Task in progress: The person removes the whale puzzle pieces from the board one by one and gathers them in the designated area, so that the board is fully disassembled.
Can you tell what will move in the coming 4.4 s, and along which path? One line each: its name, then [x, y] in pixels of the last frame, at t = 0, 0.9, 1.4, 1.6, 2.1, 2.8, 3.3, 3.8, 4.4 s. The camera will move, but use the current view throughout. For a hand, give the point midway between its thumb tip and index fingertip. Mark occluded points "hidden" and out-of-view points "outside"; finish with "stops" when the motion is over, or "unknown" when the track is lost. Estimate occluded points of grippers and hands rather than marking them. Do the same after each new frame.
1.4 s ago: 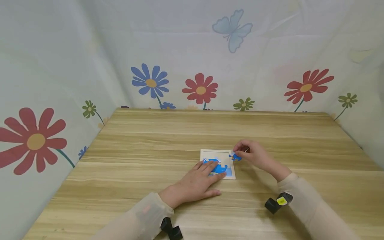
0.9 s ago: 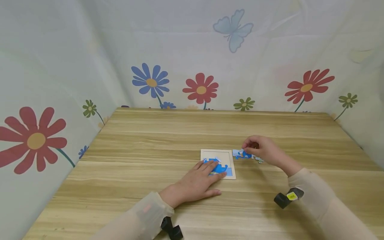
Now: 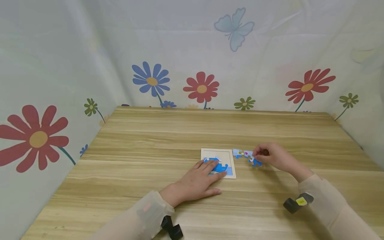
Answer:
right hand: [249, 156] [253, 161] [255, 159] [256, 157] [250, 151] [232, 151] [220, 155] [214, 157] [214, 158]

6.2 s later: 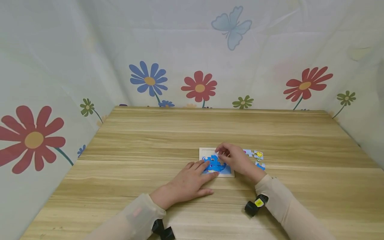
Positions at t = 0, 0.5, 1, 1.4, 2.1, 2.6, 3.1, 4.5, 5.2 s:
blue cross-shaped puzzle piece: [215, 161] [218, 158] [221, 157] [227, 156] [237, 159] [241, 163] [243, 163] stops
right hand: [213, 153] [215, 150] [219, 148] [224, 147] [235, 150] [239, 154] [241, 155] [235, 147] [216, 148]

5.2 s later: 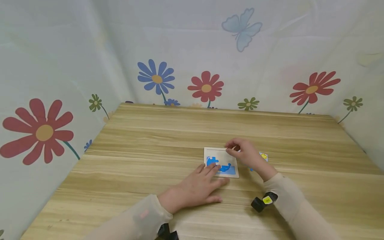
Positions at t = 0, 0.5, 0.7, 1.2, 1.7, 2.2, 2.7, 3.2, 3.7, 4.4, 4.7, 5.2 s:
whale head edge puzzle piece: [212, 161] [212, 161] [212, 161] [212, 161] [212, 161] [212, 160] [211, 161] [211, 162] [211, 160] [211, 160] [211, 152] [216, 151]
right hand: [221, 148] [213, 155] [212, 157] [212, 157] [212, 157] [211, 157] [211, 158] [211, 158] [212, 157] [210, 156] [210, 151] [216, 148]

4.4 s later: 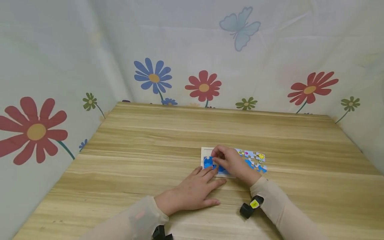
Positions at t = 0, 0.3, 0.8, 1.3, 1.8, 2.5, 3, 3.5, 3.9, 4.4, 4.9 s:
whale head edge puzzle piece: [208, 161] [208, 153] [213, 152] [227, 150] [238, 156] [240, 162] stops
right hand: [208, 157] [207, 152] [213, 149] [227, 147] [237, 152] [238, 157] [236, 158] [236, 159] [235, 157] [231, 158] [226, 162]

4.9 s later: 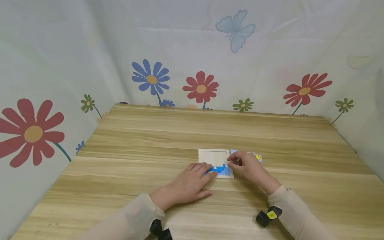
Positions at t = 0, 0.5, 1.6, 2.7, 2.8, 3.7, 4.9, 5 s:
light blue corner puzzle piece: [226, 171] [226, 171] [225, 170] [238, 163] [241, 163] [258, 173] [263, 183] [263, 183]
right hand: [223, 162] [222, 164] [222, 163] [234, 155] [237, 156] [254, 165] [256, 175] [256, 175]

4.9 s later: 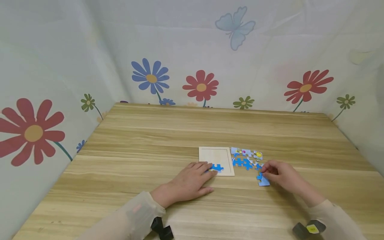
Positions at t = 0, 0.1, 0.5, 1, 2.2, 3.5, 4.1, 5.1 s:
whale belly edge puzzle piece: [217, 168] [217, 168] [217, 168] [217, 168] [216, 169] [215, 168] [218, 165] [242, 160]
right hand: [256, 173] [256, 173] [255, 170] [245, 163] [213, 164] [214, 166] [218, 160] [239, 154]

